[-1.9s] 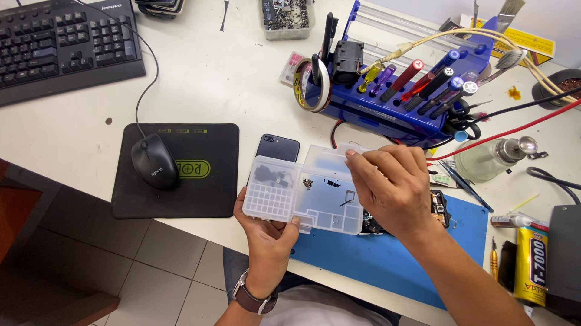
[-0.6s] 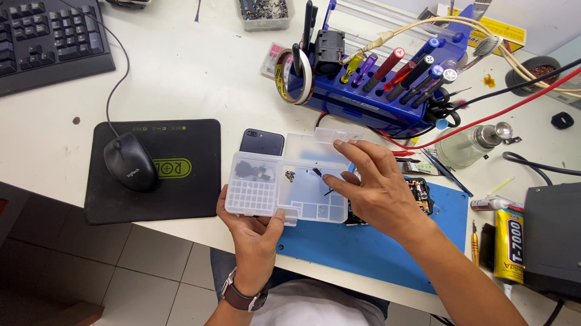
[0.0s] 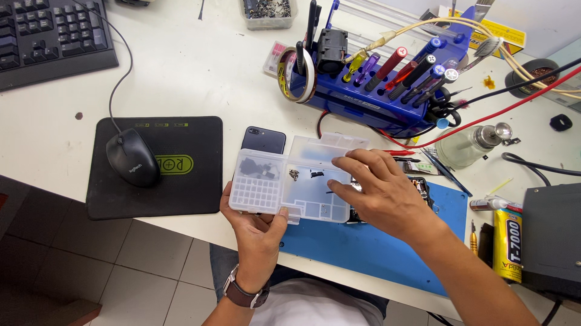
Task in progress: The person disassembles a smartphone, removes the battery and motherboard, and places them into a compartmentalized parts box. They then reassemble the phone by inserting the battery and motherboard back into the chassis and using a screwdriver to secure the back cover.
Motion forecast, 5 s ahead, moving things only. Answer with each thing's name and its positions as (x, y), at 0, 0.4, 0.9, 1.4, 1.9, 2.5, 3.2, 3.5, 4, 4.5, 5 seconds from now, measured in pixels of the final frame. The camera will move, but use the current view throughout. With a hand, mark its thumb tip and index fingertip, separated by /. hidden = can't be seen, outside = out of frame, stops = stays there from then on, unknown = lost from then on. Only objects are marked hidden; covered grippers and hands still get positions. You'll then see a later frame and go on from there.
clear plastic parts box: (290, 187) (290, 187) (289, 190) (286, 189) (309, 177) (329, 178) (351, 180) (383, 175) (399, 183) (388, 178) (335, 184)
clump of tiny screws: (293, 174) (294, 174) (295, 175) (302, 178) (408, 194) (453, 195) (447, 201) stops
left hand: (284, 212)/(237, 184) (284, 213)/(239, 185) (286, 213)/(240, 187) (287, 212)/(240, 187) (300, 203)/(252, 175) (314, 202)/(266, 172) (324, 205)/(277, 172) (344, 197)/(298, 161) (361, 201)/(315, 163) (361, 213)/(305, 159) (324, 207)/(258, 174)
right hand: (343, 183)/(330, 183) (346, 181)/(333, 181) (309, 178)/(313, 171) (302, 183)/(308, 175) (407, 206)/(406, 193) (455, 200)/(454, 195) (409, 183)/(400, 168) (422, 205)/(418, 185) (389, 223)/(405, 205) (394, 217)/(395, 200) (358, 214)/(352, 203)

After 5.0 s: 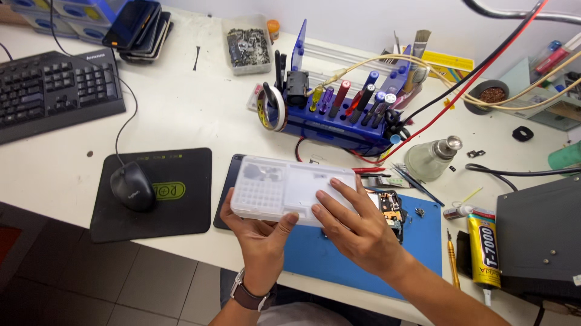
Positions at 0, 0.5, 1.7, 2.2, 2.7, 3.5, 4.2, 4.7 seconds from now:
clear plastic parts box: (293, 191) (226, 177) (208, 184) (213, 183) stops
silver phone battery: (372, 201) (372, 201) (372, 201) (362, 202) (358, 200) (367, 201) (376, 202) (390, 200)
left hand: (294, 216)/(237, 191) (236, 234)/(206, 221) (294, 211)/(271, 194) (355, 201)/(355, 190) (353, 204)/(357, 181) (346, 202)/(351, 187) (358, 229)/(354, 197) (361, 229)/(355, 199)
right hand: (323, 220)/(315, 210) (269, 179)/(252, 170) (262, 170)/(241, 165) (375, 232)/(380, 199) (369, 222)/(374, 189) (394, 204)/(391, 202) (379, 205)/(378, 198) (405, 205)/(405, 195)

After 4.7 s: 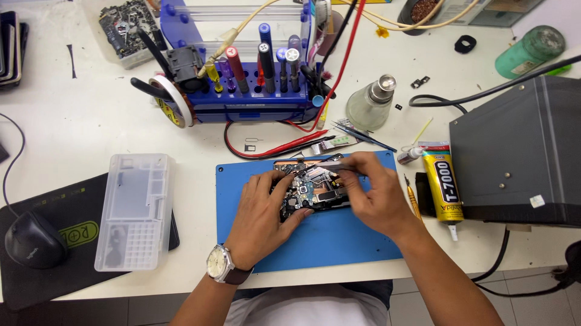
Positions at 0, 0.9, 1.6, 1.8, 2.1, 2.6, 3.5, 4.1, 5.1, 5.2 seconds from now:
silver phone battery: (332, 168) (373, 195) hidden hidden hidden hidden hidden (341, 216) stops
blue-green motherboard: (311, 191) (311, 191) (336, 165) (343, 158) (330, 159) (297, 163) (322, 169) (342, 165) (361, 199) (360, 205)
black phone chassis frame: (313, 186) (313, 186) (308, 189) (314, 189) (309, 192) (278, 197) (297, 200) (299, 188) (308, 191) (307, 194)
left hand: (308, 211)/(294, 179) (309, 206)/(290, 202) (306, 213)/(285, 172) (314, 222)/(296, 169) (307, 221)/(293, 168) (274, 225)/(258, 179) (288, 224)/(287, 176) (284, 205)/(268, 161) (276, 194)/(279, 179) (280, 199)/(282, 182)
right hand: (345, 172)/(342, 162) (360, 202)/(383, 183) (349, 184)/(344, 176) (353, 177)/(354, 170) (344, 174)/(344, 170) (314, 177)/(312, 173) (326, 190)/(336, 174) (335, 178)/(342, 170) (354, 190)/(364, 198) (352, 193)/(362, 200)

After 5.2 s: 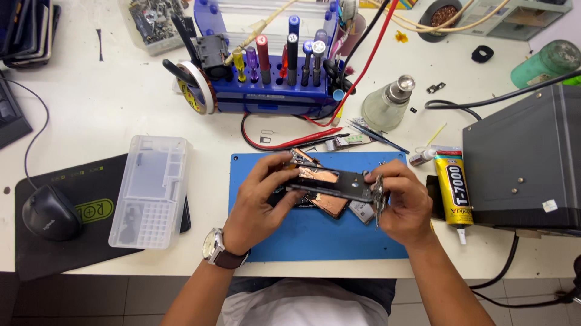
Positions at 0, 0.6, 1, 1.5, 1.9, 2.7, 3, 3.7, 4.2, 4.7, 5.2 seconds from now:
blue-green motherboard: (378, 197) (366, 145) (345, 161) (319, 175) (299, 181) (300, 187) (303, 189) (275, 210) (282, 212) stops
black phone chassis frame: (327, 181) (295, 177) (275, 165) (257, 161) (257, 162) (259, 163) (265, 163) (259, 162) (259, 163) (259, 164) (248, 161)
copper-backed display panel: (325, 197) (325, 197) (325, 197) (325, 197) (325, 197) (306, 172) (316, 175) (280, 171) stops
left hand: (298, 187)/(301, 171) (257, 170)/(275, 170) (237, 165)/(255, 170) (212, 168)/(233, 174) (211, 170)/(232, 176) (215, 170)/(236, 176) (220, 170)/(240, 176) (214, 172)/(233, 177) (215, 174)/(235, 177) (214, 174)/(234, 178) (205, 176)/(226, 180)
right hand: (367, 188)/(377, 194) (339, 163)/(341, 157) (347, 173)/(343, 173) (322, 189)/(330, 178) (296, 203)/(306, 182) (305, 203)/(305, 180) (316, 197)/(314, 185) (280, 228)/(286, 203) (314, 167)/(313, 160) (296, 169)/(301, 169) (301, 170)/(299, 165)

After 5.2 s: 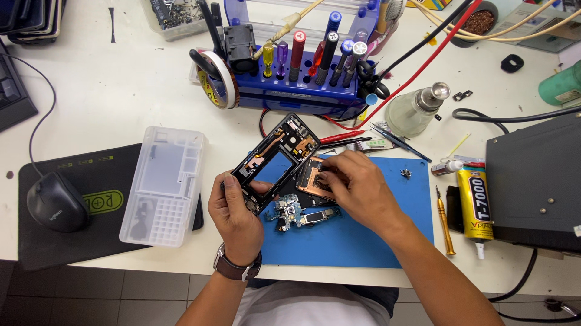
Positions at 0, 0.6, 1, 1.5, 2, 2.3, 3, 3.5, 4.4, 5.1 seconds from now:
black phone chassis frame: (273, 162) (251, 167) (250, 168) (255, 168) (252, 169) (242, 167) (260, 168) (274, 166) (269, 169) (254, 168)
copper-backed display panel: (325, 182) (313, 184) (307, 184) (319, 188) stops
left hand: (228, 176)/(250, 181) (206, 188)/(231, 187) (205, 188)/(230, 187) (210, 187)/(234, 190) (206, 188)/(231, 188) (198, 192)/(222, 188) (218, 188)/(239, 186) (229, 185)/(248, 181) (226, 186)/(246, 186) (211, 193)/(232, 186)
right hand: (324, 174)/(322, 169) (302, 170)/(298, 169) (329, 172)/(323, 159) (326, 169)/(321, 168) (323, 169)/(326, 169) (283, 163)/(286, 160) (340, 165)/(329, 166) (346, 197)/(342, 196) (336, 189)/(339, 191) (279, 173)/(282, 174)

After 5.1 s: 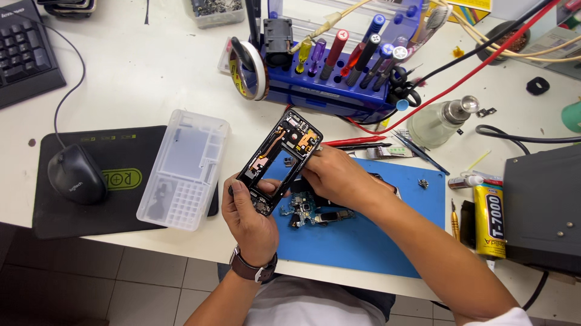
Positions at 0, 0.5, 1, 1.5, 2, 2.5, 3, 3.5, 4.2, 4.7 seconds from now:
black phone chassis frame: (278, 161) (288, 159) (308, 167) (299, 165) (284, 159) (277, 160) (295, 161) (311, 163) (321, 168) (288, 165)
copper-backed display panel: (352, 186) (352, 186) (352, 186) (352, 186) (352, 186) (352, 186) (353, 187) (391, 186) (409, 173) (404, 175)
left hand: (234, 182)/(255, 177) (240, 176)/(260, 174) (314, 195)/(282, 152) (307, 191)/(271, 154) (298, 185)/(253, 151) (293, 184)/(245, 153) (304, 188)/(263, 151) (319, 190)/(282, 149) (328, 196)/(293, 155) (301, 191)/(255, 155)
right hand: (300, 170)/(303, 171) (338, 153)/(335, 126) (339, 148)/(332, 137) (352, 186)/(355, 168) (350, 175)/(347, 174) (311, 163)/(302, 157) (356, 223)/(353, 183) (382, 217)/(395, 180) (364, 220)/(363, 175) (353, 214)/(336, 182)

